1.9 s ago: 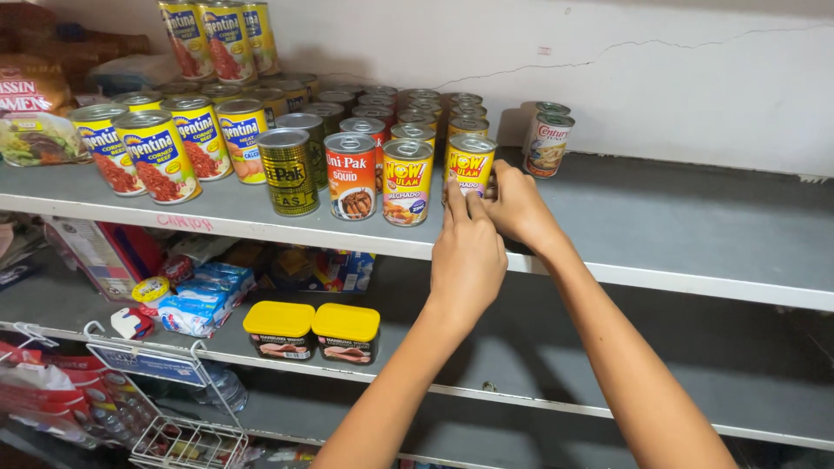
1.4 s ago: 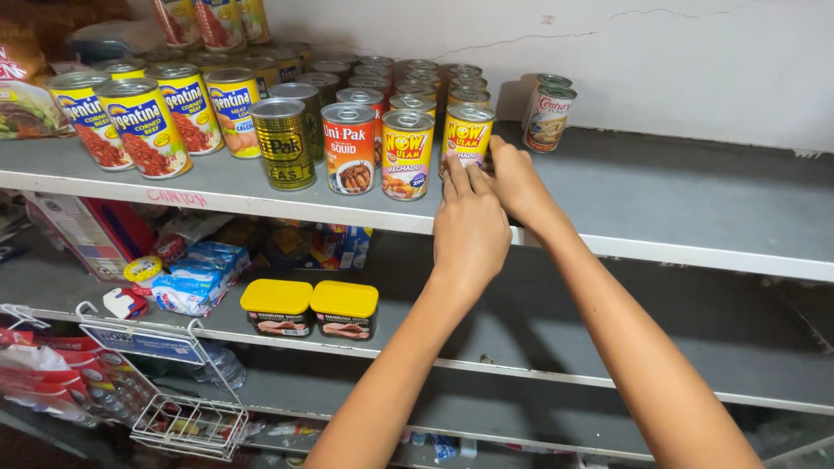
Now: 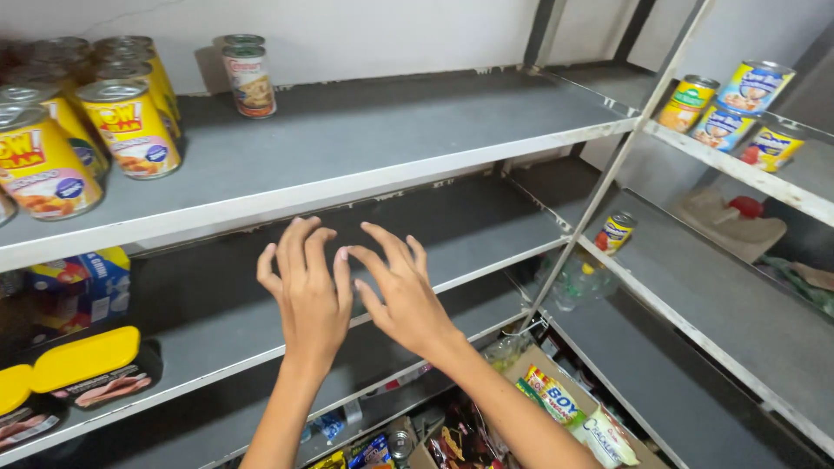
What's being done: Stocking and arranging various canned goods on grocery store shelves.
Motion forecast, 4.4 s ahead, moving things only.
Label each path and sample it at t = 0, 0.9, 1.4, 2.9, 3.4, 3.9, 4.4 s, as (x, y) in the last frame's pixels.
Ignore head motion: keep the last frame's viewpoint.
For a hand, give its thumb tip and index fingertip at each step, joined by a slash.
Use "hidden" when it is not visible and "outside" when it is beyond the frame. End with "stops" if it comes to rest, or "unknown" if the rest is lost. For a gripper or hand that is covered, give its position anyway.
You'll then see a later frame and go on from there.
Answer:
red Uni-Pak squid can: hidden outside outside outside (662, 310) (453, 303) (264, 294)
left hand: (342, 255)/(330, 234) (780, 362)/(775, 357) outside outside (642, 341)/(632, 284) (466, 336)/(445, 274) (314, 328)/(275, 261)
right hand: (358, 287)/(351, 249) outside outside outside (634, 323)/(663, 274) (450, 325)/(447, 276) (292, 296)/(290, 225)

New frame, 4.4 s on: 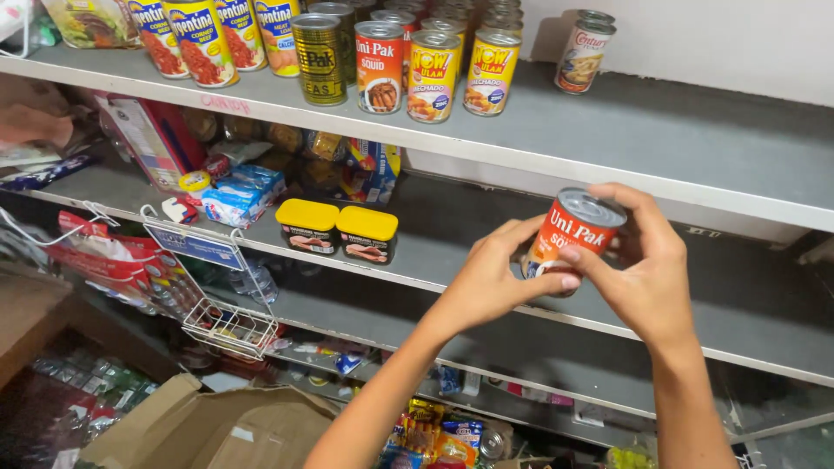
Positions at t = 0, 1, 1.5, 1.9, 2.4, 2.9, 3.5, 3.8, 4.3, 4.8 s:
red Uni-Pak squid can: (571, 237) (584, 91) (585, 88) (580, 80) (584, 76) (575, 79) (538, 59) (533, 52) (527, 42) (527, 47)
white Century tuna can: (582, 59) (582, 59) (569, 65) (570, 60) hidden hidden (613, 51) stops
white Century tuna can: (594, 20) (594, 20) (578, 24) (591, 24) (607, 25) (624, 26) stops
left hand: (574, 287)/(558, 217) (585, 134)/(546, 89) (592, 132)/(550, 113) (585, 114)/(548, 107) (587, 107)/(552, 100) (573, 110)/(542, 103) (561, 131)/(538, 93) (564, 129)/(537, 98) (567, 124)/(542, 118) (562, 123)/(540, 124)
right hand: (564, 251)/(594, 192) (612, 117)/(622, 60) (552, 25)/outside (567, 39)/(568, 17) (610, 24)/(608, 13) (577, 52)/(581, 20) (529, 72)/(538, 19) (526, 55)/(536, 7) (526, 53)/(529, 9) (533, 55)/(527, 12)

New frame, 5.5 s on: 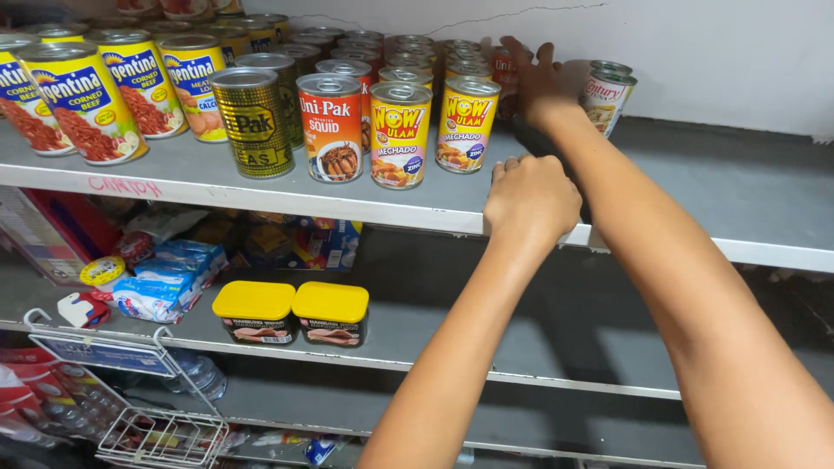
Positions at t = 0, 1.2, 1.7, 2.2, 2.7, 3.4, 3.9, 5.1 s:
left hand: (568, 188)/(546, 187) (561, 152)/(546, 157) (562, 159)/(544, 170) (564, 157)/(542, 172) (561, 159)/(542, 171) (810, 248)/(832, 221) outside unknown
right hand: (516, 99)/(509, 43) (588, 139)/(580, 124) (587, 150)/(581, 128) (584, 152)/(579, 127) (573, 159)/(571, 135) outside outside unknown

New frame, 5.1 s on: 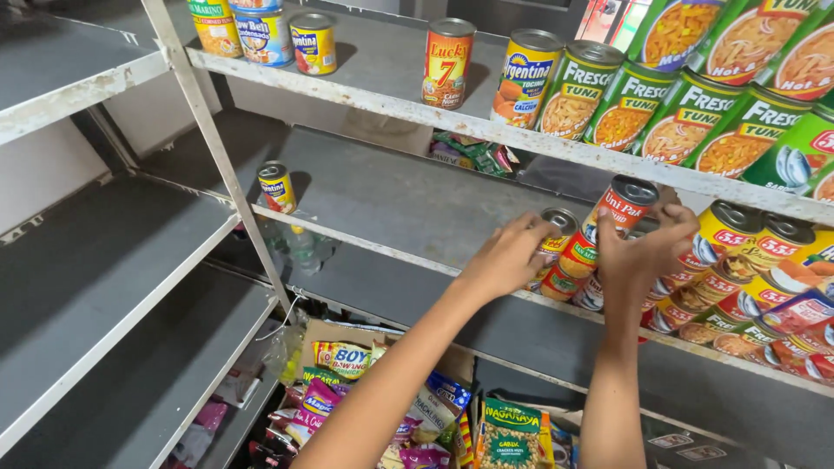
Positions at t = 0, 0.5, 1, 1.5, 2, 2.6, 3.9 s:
red Uni-Pak squid can: (619, 212) (600, 235) (470, 274) (123, 372) outside hidden hidden
left hand: (546, 259)/(554, 233) (557, 262)/(570, 196) (475, 295)/(472, 228) (264, 363)/(216, 274) outside unknown
right hand: (601, 211)/(668, 208) (569, 236)/(639, 231) (461, 293)/(475, 262) (320, 291)/(316, 279) outside unknown

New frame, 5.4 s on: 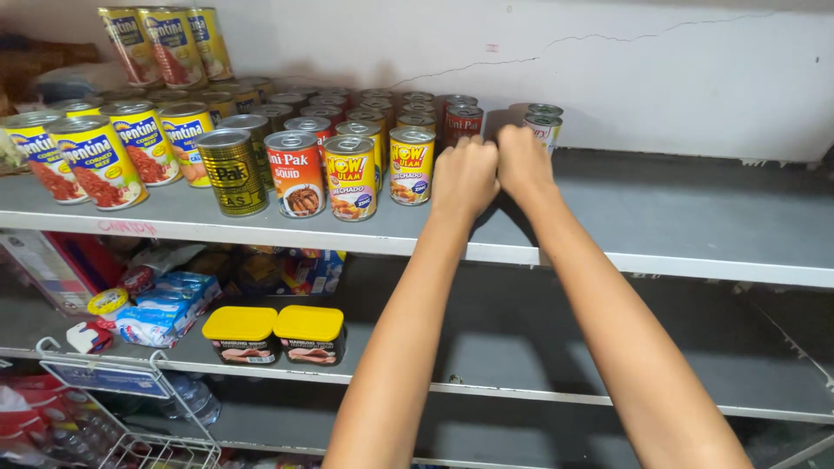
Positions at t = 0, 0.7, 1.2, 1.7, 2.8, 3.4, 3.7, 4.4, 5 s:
left hand: (484, 174)/(482, 168) (588, 284)/(594, 265) outside/(832, 419) outside unknown
right hand: (503, 159)/(503, 151) (600, 275)/(603, 243) outside outside unknown

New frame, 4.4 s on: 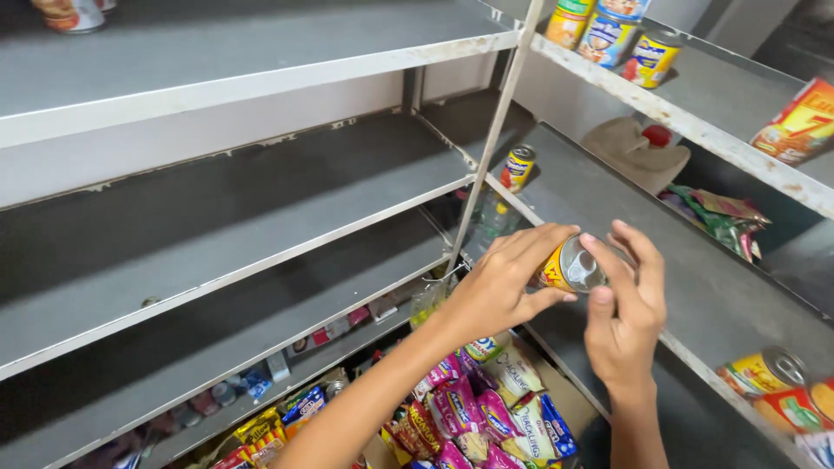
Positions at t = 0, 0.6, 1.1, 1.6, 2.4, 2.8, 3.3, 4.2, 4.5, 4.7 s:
yellow Wow Ulam lechon paksiw can: (568, 266) (304, 234) outside outside outside outside outside outside outside outside
left hand: (572, 300)/(571, 227) (380, 248)/(324, 187) (82, 148)/outside outside outside outside outside outside outside outside
right hand: (614, 279)/(597, 244) (431, 244)/(433, 236) (111, 175)/(94, 116) outside outside outside outside outside outside outside

